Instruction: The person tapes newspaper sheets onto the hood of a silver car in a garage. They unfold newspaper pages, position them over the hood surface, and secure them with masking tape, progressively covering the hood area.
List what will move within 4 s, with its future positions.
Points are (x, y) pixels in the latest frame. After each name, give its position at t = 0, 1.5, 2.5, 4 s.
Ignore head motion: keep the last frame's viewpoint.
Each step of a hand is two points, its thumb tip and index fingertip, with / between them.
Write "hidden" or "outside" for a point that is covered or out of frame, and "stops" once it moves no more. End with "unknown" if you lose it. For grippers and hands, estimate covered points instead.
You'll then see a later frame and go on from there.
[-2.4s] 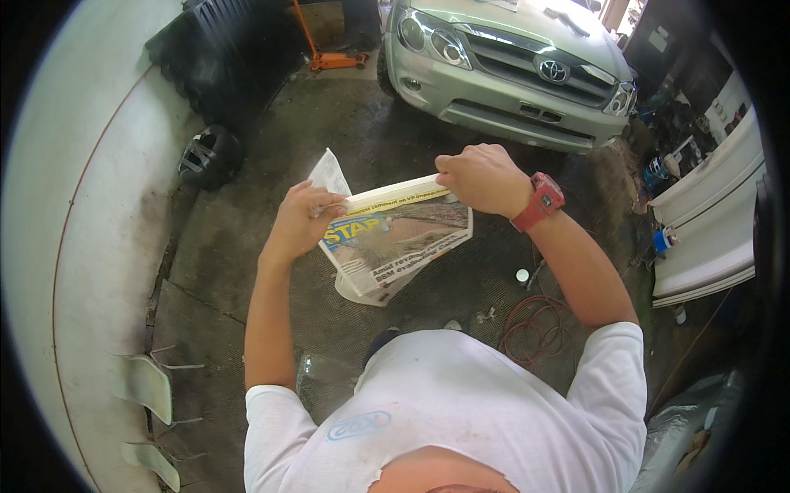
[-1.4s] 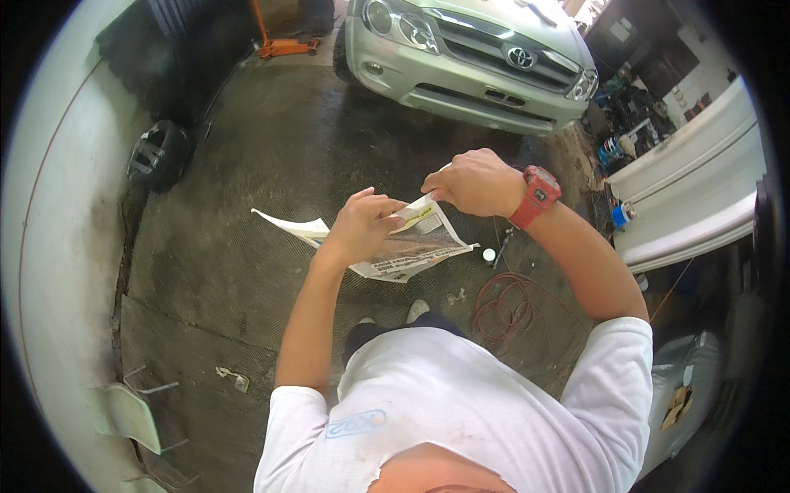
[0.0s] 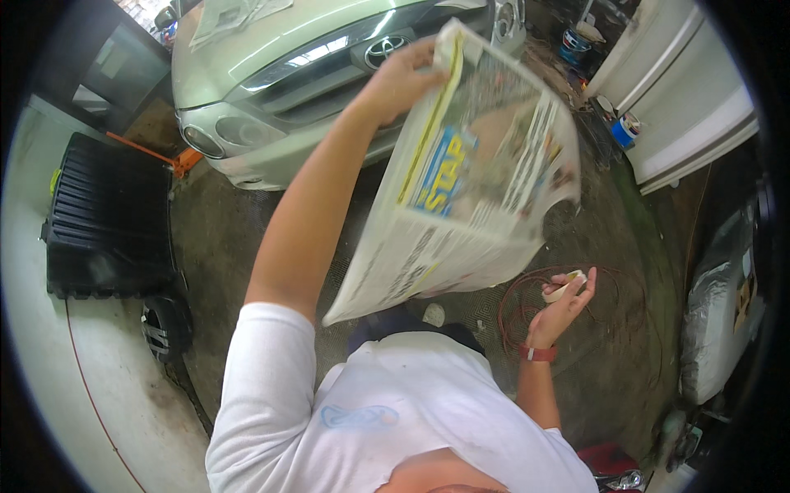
newspaper sheet with STAR masthead: (475, 185) (319, 34) (333, 56) (310, 60)
roll of cream masking tape: (564, 287) (433, 76) (457, 61) hidden
left hand: (446, 79)/(443, 49) (258, 138)/(260, 142) (281, 145)/(279, 149) (262, 158)/(254, 158)
right hand: (577, 278)/(590, 268) (433, 57)/(436, 60) (450, 42)/(453, 41) (426, 70)/(430, 71)

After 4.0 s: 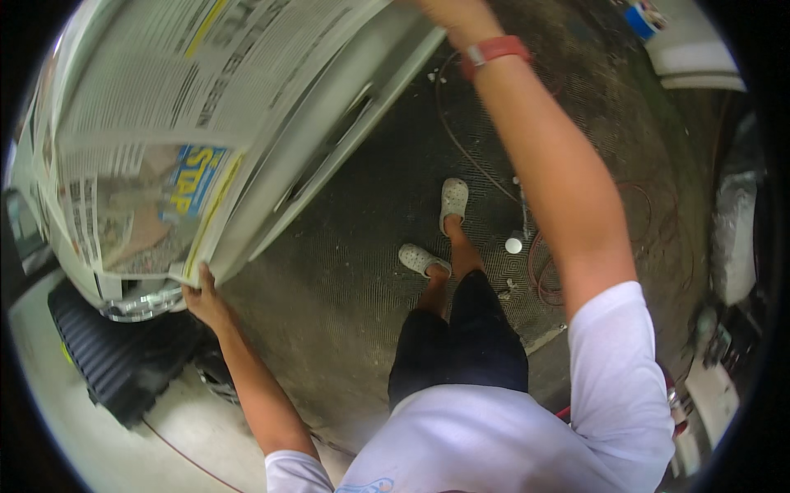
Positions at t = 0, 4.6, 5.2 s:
newspaper sheet with STAR masthead: (148, 105) (125, 85) (176, 56)
left hand: (202, 263)/(194, 261) (219, 195)/(181, 175) (240, 160)/(191, 114)

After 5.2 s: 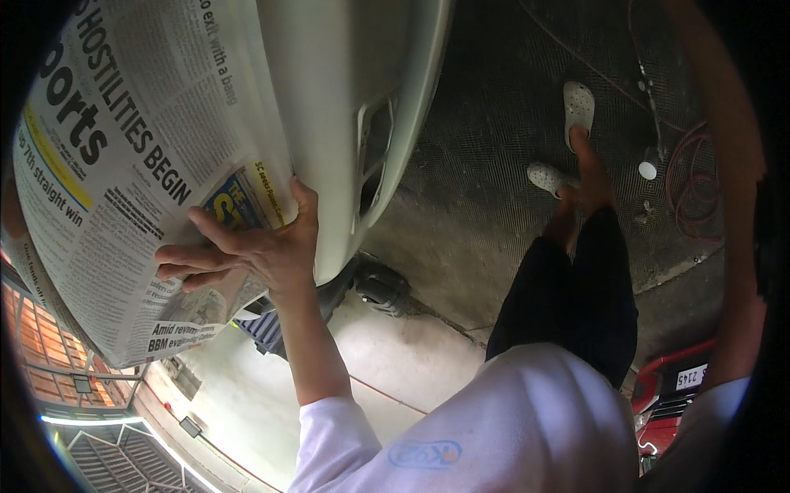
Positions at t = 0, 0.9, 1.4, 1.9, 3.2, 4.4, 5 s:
newspaper sheet with STAR masthead: (105, 216) (69, 190) (51, 195) (44, 191) (36, 163) (39, 208) (91, 211)
roll of cream masking tape: hidden hidden hidden hidden hidden (600, 7) (662, 139)
left hand: (299, 175)/(185, 212) (275, 81)/(100, 99) unknown

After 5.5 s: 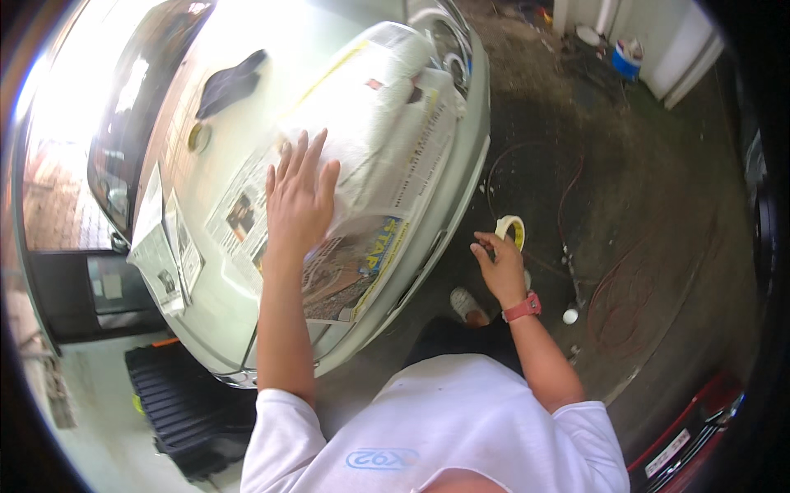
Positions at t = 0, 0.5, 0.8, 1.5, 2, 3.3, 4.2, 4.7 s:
newspaper sheet with STAR masthead: (339, 191) (326, 174) (305, 160) (312, 150) (326, 160) (286, 184) stops
roll of cream masking tape: (510, 234) (477, 217) (450, 157) (489, 131) (575, 206) (458, 232) (176, 327) (168, 419)
newspaper sheet with black-and-white photo: (153, 253) (153, 253) (153, 253) (153, 253) (153, 253) (171, 257) (184, 258) (211, 348)
left hand: (335, 168)/(323, 134) (268, 147)/(243, 138) (422, 170)/(418, 150) (296, 39)/(284, 43) (302, 37)/(276, 31) (198, 305)/(186, 297) (93, 313)/(91, 297) (189, 431)/(157, 396)
right hand: (476, 248)/(480, 235) (472, 233)/(481, 191) (448, 188)/(448, 121) (481, 155)/(479, 152) (569, 209)/(569, 217) (450, 242)/(450, 206) (200, 362)/(167, 324) (150, 418)/(161, 406)

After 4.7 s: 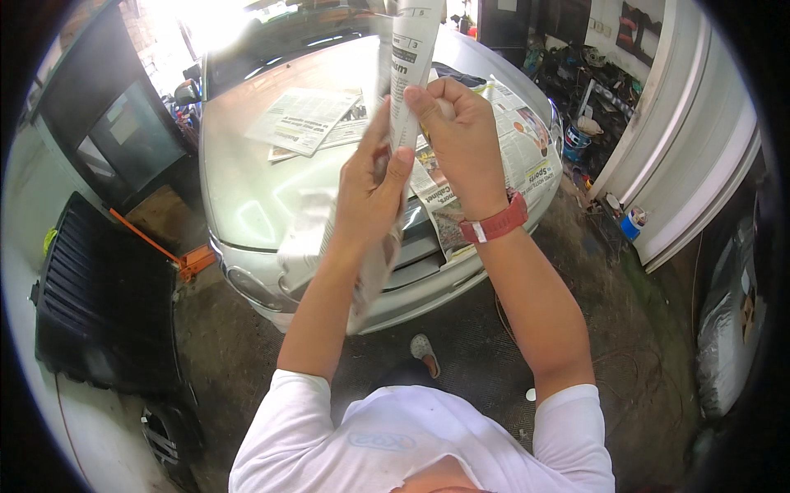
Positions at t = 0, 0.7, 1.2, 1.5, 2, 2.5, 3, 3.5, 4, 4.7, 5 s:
roll of cream masking tape: (442, 111) (327, 121) (292, 128) (279, 131) (316, 108) (294, 183) (299, 331) (224, 343) (273, 431) (315, 436) (330, 438)
newspaper sheet with black-and-white photo: (389, 160) (337, 193) (271, 177) (270, 198) (245, 193) (220, 233) (199, 315) (180, 346) (249, 416) (247, 487) (250, 492)
newspaper page with purple ad: hidden (376, 149) (321, 98) (309, 113) (345, 97) (335, 102) (335, 102) (335, 102) hidden hidden hidden
left hand: (412, 147)/(385, 105) (244, 162)/(270, 152) (200, 209)/(214, 205) (202, 222)/(215, 222) (134, 254)/(148, 249) (109, 328)/(104, 322) (111, 292)/(107, 276) (160, 335)/(159, 315) (238, 422)/(236, 420) (243, 464)/(245, 450) (242, 466)/(245, 455)
right hand: (408, 90)/(412, 106) (328, 56)/(345, 71) (295, 29)/(302, 19) (269, 163)/(263, 144) (308, 127)/(301, 122) (286, 228)/(270, 197) (290, 367)/(279, 338) (225, 363)/(226, 325) (264, 428)/(271, 428) (239, 462)/(258, 458) (239, 462)/(255, 457)

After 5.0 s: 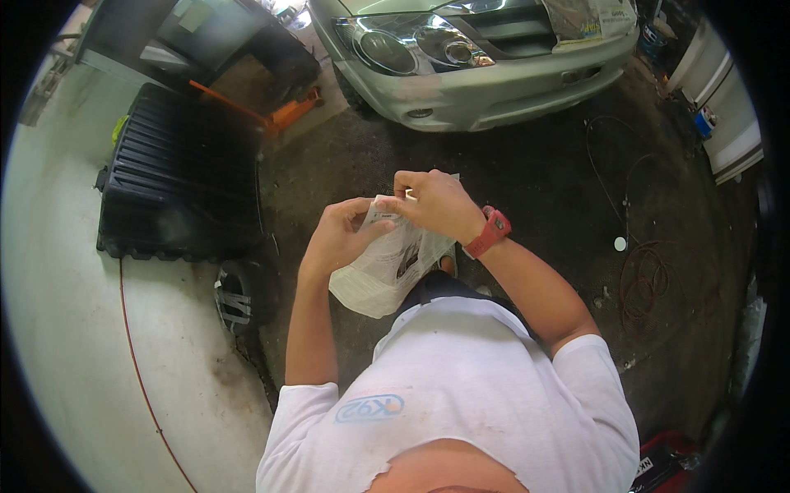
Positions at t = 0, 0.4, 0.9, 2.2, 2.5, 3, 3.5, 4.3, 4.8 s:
roll of cream masking tape: (481, 191) (503, 196) (462, 206) (563, 146) (562, 142) (576, 121) (519, 101) (446, 119) (425, 133)
newspaper sheet with black-and-white photo: (385, 265) (383, 238) (375, 234) (468, 212) (471, 199) (460, 190) (466, 189) (395, 199) (349, 201)
left hand: (382, 220)/(386, 206) (320, 195)/(330, 196) (294, 186)/(303, 190) (436, 180)/(435, 174) (437, 180)/(436, 173) (435, 175)/(428, 163) (468, 158)/(467, 150) (391, 182)/(394, 179) (338, 184)/(342, 181)
right hand: (384, 205)/(402, 203) (492, 209)/(487, 179) (462, 204)/(452, 189) (535, 161)/(524, 118) (540, 156)/(543, 146) (523, 146)/(527, 142) (496, 141)/(495, 122) (430, 150)/(428, 141) (401, 144)/(417, 133)

